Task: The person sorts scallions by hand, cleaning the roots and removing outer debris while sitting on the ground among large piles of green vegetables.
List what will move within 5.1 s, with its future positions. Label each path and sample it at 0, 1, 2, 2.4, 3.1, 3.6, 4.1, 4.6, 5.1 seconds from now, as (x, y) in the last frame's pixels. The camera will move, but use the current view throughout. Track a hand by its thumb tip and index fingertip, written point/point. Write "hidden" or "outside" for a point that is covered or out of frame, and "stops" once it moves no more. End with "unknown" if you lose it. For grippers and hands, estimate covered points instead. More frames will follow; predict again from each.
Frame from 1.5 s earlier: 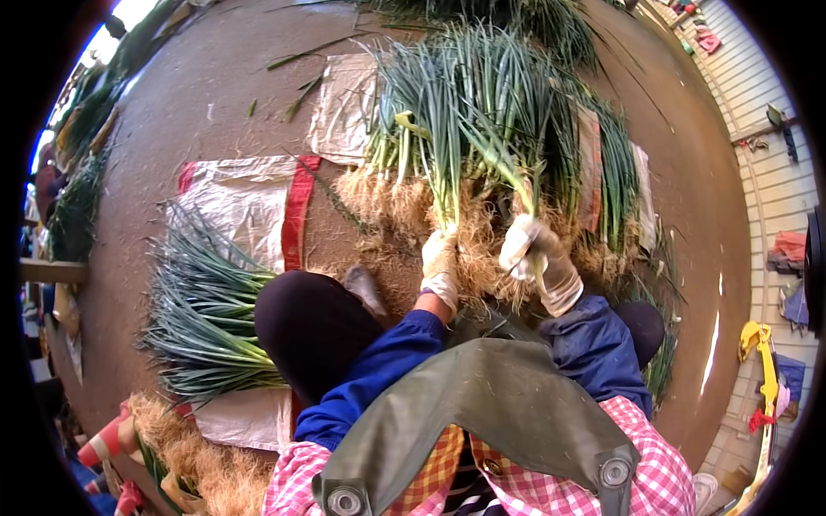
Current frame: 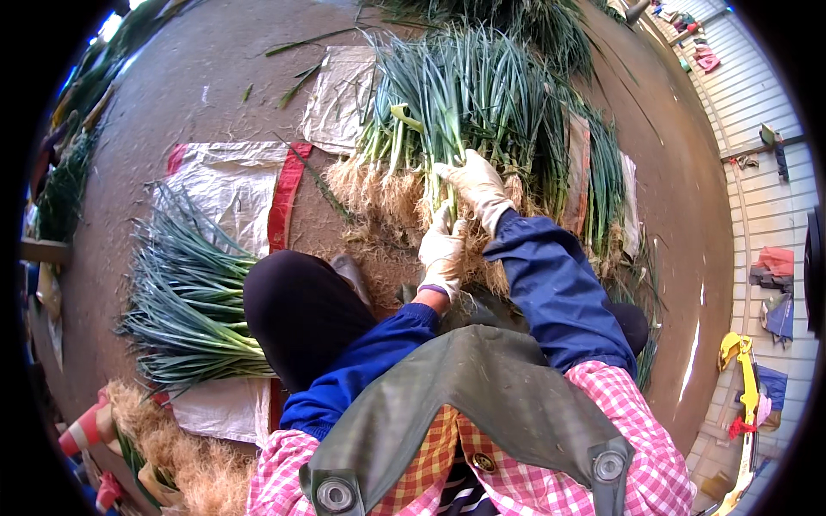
bunch of scallions with white stalks: (441, 161) (455, 173) (446, 183) (447, 179) (397, 158) (432, 177) (426, 174) (440, 177) (442, 159)
small clump of leafy scallions: (458, 148) (472, 167) (500, 193) (493, 180) (497, 176) (504, 157) (477, 171) (537, 149) (462, 138)
left hand: (462, 215)/(447, 199) (469, 208)/(480, 209) (472, 232)/(475, 230) (475, 224)/(486, 223) (445, 200)/(451, 194) (460, 223)/(466, 221) (454, 217)/(461, 218) (463, 224)/(474, 226) (465, 231)/(457, 238)
right hand: (439, 167)/(457, 166) (476, 183)/(465, 185) (514, 218)/(516, 236) (481, 218)/(478, 221) (492, 224)/(491, 218) (511, 185)/(493, 192) (469, 192)/(465, 199) (518, 163)/(518, 166) (442, 178)/(442, 173)

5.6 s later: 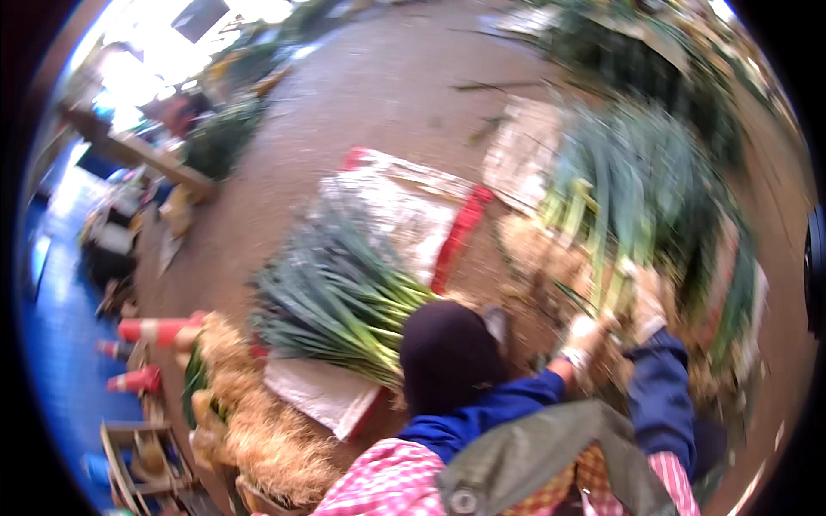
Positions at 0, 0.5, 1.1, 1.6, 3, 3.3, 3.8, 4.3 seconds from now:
bunch of scallions with white stalks: (601, 264) (605, 275) (592, 249) (611, 273) (584, 243) (587, 246) (585, 247) (603, 253)
small clump of leafy scallions: (640, 239) (654, 286) (696, 323) hidden hidden hidden hidden hidden
thin scallion: hidden hidden hidden hidden (669, 245) (670, 272) (733, 414) hidden
left hand: (607, 323)/(606, 319) (609, 321)/(615, 321) (613, 318)/(617, 328) (623, 330)/(624, 331) (600, 306)/(605, 302) (603, 305)/(610, 302) (599, 305)/(608, 303) (598, 306)/(603, 303)
right hand: (619, 265)/(614, 266) (649, 307)/(638, 321) (707, 389)/(700, 403) (731, 465)/(736, 459) (654, 290)/(655, 289) (663, 323)/(661, 323) (736, 482)/(731, 481) (716, 448)/(717, 450)

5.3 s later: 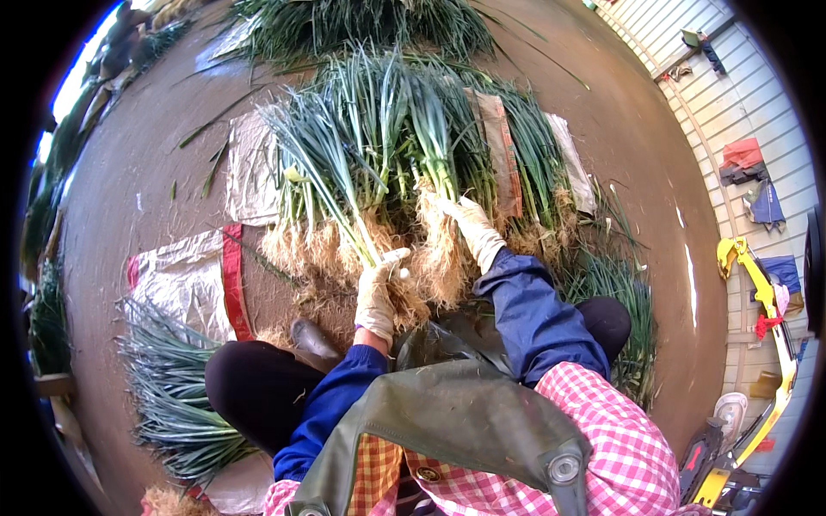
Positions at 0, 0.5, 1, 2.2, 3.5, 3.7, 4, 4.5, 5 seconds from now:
bunch of scallions with white stalks: (348, 213) (362, 219) (355, 223) (338, 224) (352, 225) (347, 226) (344, 229) (354, 219) (379, 219)
clump of scallions with roots: (439, 161) (408, 194) (404, 206) (426, 205) (423, 207) (438, 206) (481, 192) (402, 195) (425, 179)
left hand: (401, 258)/(409, 250) (408, 269)/(410, 267) (401, 268)/(404, 263) (375, 265)/(383, 264) (392, 265)/(399, 263) (384, 261)/(392, 262) (381, 259)/(386, 262) (403, 262)/(404, 254) (435, 280)/(441, 278)
right hand: (442, 202)/(440, 197) (407, 236)/(406, 249) (401, 239)/(398, 244) (463, 249)/(454, 266) (411, 245)/(412, 251) (428, 239)/(425, 246) (470, 219)/(470, 224) (386, 228)/(379, 232) (426, 213)/(423, 224)

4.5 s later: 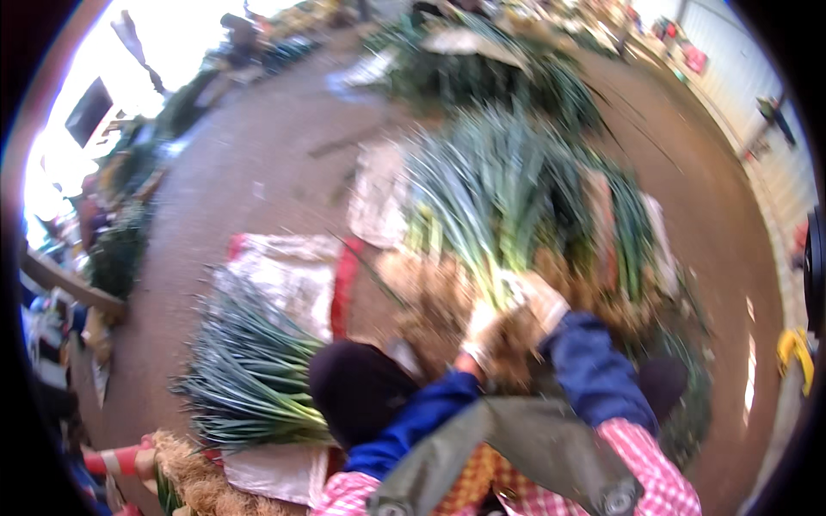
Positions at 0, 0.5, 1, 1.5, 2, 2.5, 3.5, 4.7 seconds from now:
bunch of scallions with white stalks: (475, 255) (496, 261) (488, 268) (484, 274) (462, 271) (485, 271) (501, 269) (486, 273)
clump of scallions with roots: (518, 245) (539, 235) (520, 244) (533, 273) (528, 296) (726, 397) hidden hidden
left hand: (510, 302)/(510, 295) (532, 324)/(537, 324) (519, 320)/(519, 316) (501, 307)/(508, 313) (496, 298)/(506, 299) (520, 301)/(533, 298) (527, 314)/(534, 313) (523, 317)/(529, 311)
right hand: (499, 271)/(490, 273) (535, 264)/(530, 274) (515, 274)/(521, 276) (526, 302)/(519, 291) (553, 330)/(545, 338) (730, 405)/(729, 404) (547, 311)/(541, 314) (519, 275)/(524, 276)

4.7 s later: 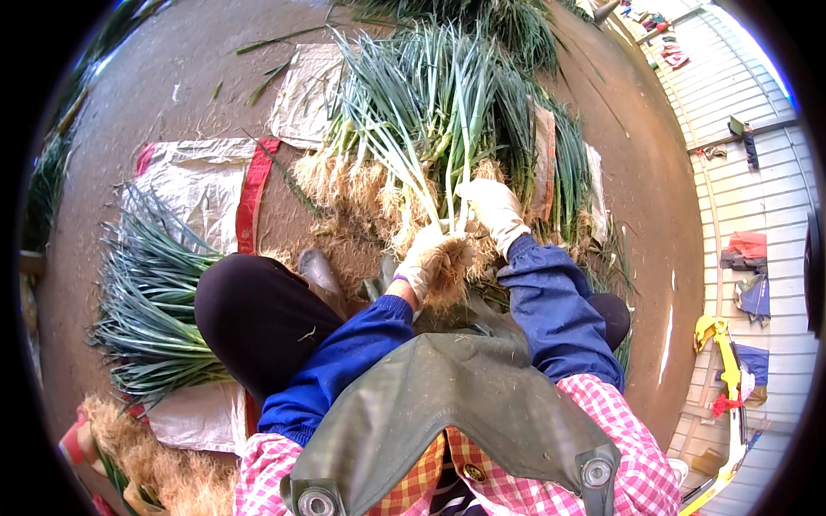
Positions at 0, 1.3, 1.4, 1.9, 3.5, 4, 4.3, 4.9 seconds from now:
bunch of scallions with white stalks: (423, 183) (408, 164) (412, 165) (417, 160) (398, 173) (397, 181) (396, 186) (406, 180)
large clump of leafy scallions: hidden (513, 153) (516, 157) (554, 129) (451, 154) (455, 163) (446, 160) (447, 136)
left hand: (462, 234)/(468, 228) (442, 219)/(449, 221) (442, 220)/(447, 222) (450, 212)/(457, 214) (426, 236)/(435, 230) (421, 230)/(433, 232) (423, 238)/(425, 236) (453, 249)/(451, 245)
right hand: (459, 190)/(463, 193) (497, 194)/(534, 192) (496, 193)/(528, 195) (551, 162)/(543, 160) (441, 184)/(425, 204) (437, 222)/(439, 218) (457, 206)/(455, 213) (442, 178)/(449, 177)

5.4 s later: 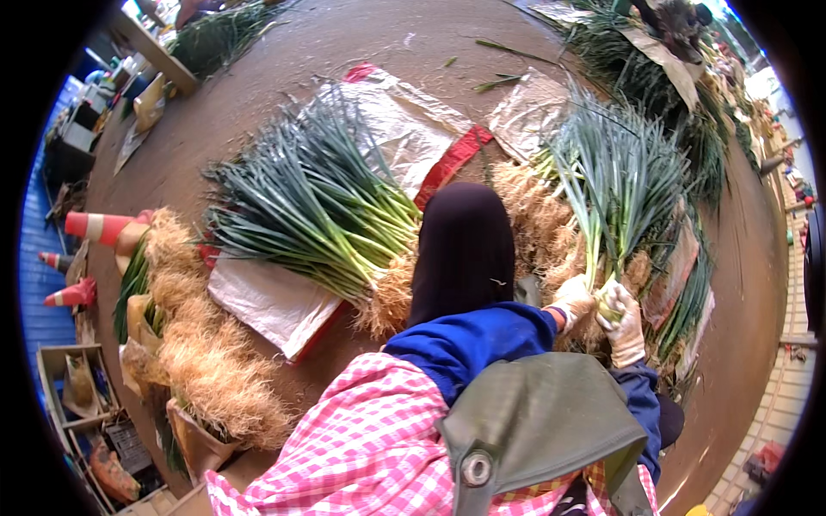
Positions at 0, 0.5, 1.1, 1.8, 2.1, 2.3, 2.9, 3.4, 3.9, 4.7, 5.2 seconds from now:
bunch of scallions with white stalks: (591, 239) (593, 231) (594, 233) (590, 242) (591, 243) (593, 246) (601, 248) (619, 251) (593, 221) (667, 166) (592, 230)
large clump of leafy scallions: (619, 239) (634, 240) (628, 243) (627, 249) (628, 251) (626, 253) (630, 245) (630, 245) (617, 224) (661, 241) (628, 243)
left hand: (590, 292)/(584, 285) (586, 288)/(584, 289) (592, 291)/(591, 288) (589, 291)/(588, 293) (585, 301)/(585, 298) (587, 305)/(589, 300) (596, 291)/(602, 295) (616, 321)/(617, 326) (591, 279)/(596, 289) (658, 229)/(655, 223) (595, 294)/(599, 294)
right hand: (615, 281)/(611, 294) (684, 442)/(689, 439) (589, 285)/(582, 283) (611, 291)/(604, 289) (596, 295)/(594, 287) (588, 293)/(586, 287) (599, 294)/(589, 302) (674, 191)/(650, 184) (587, 260)/(603, 253) (633, 262)/(627, 257) (609, 276)/(599, 275)

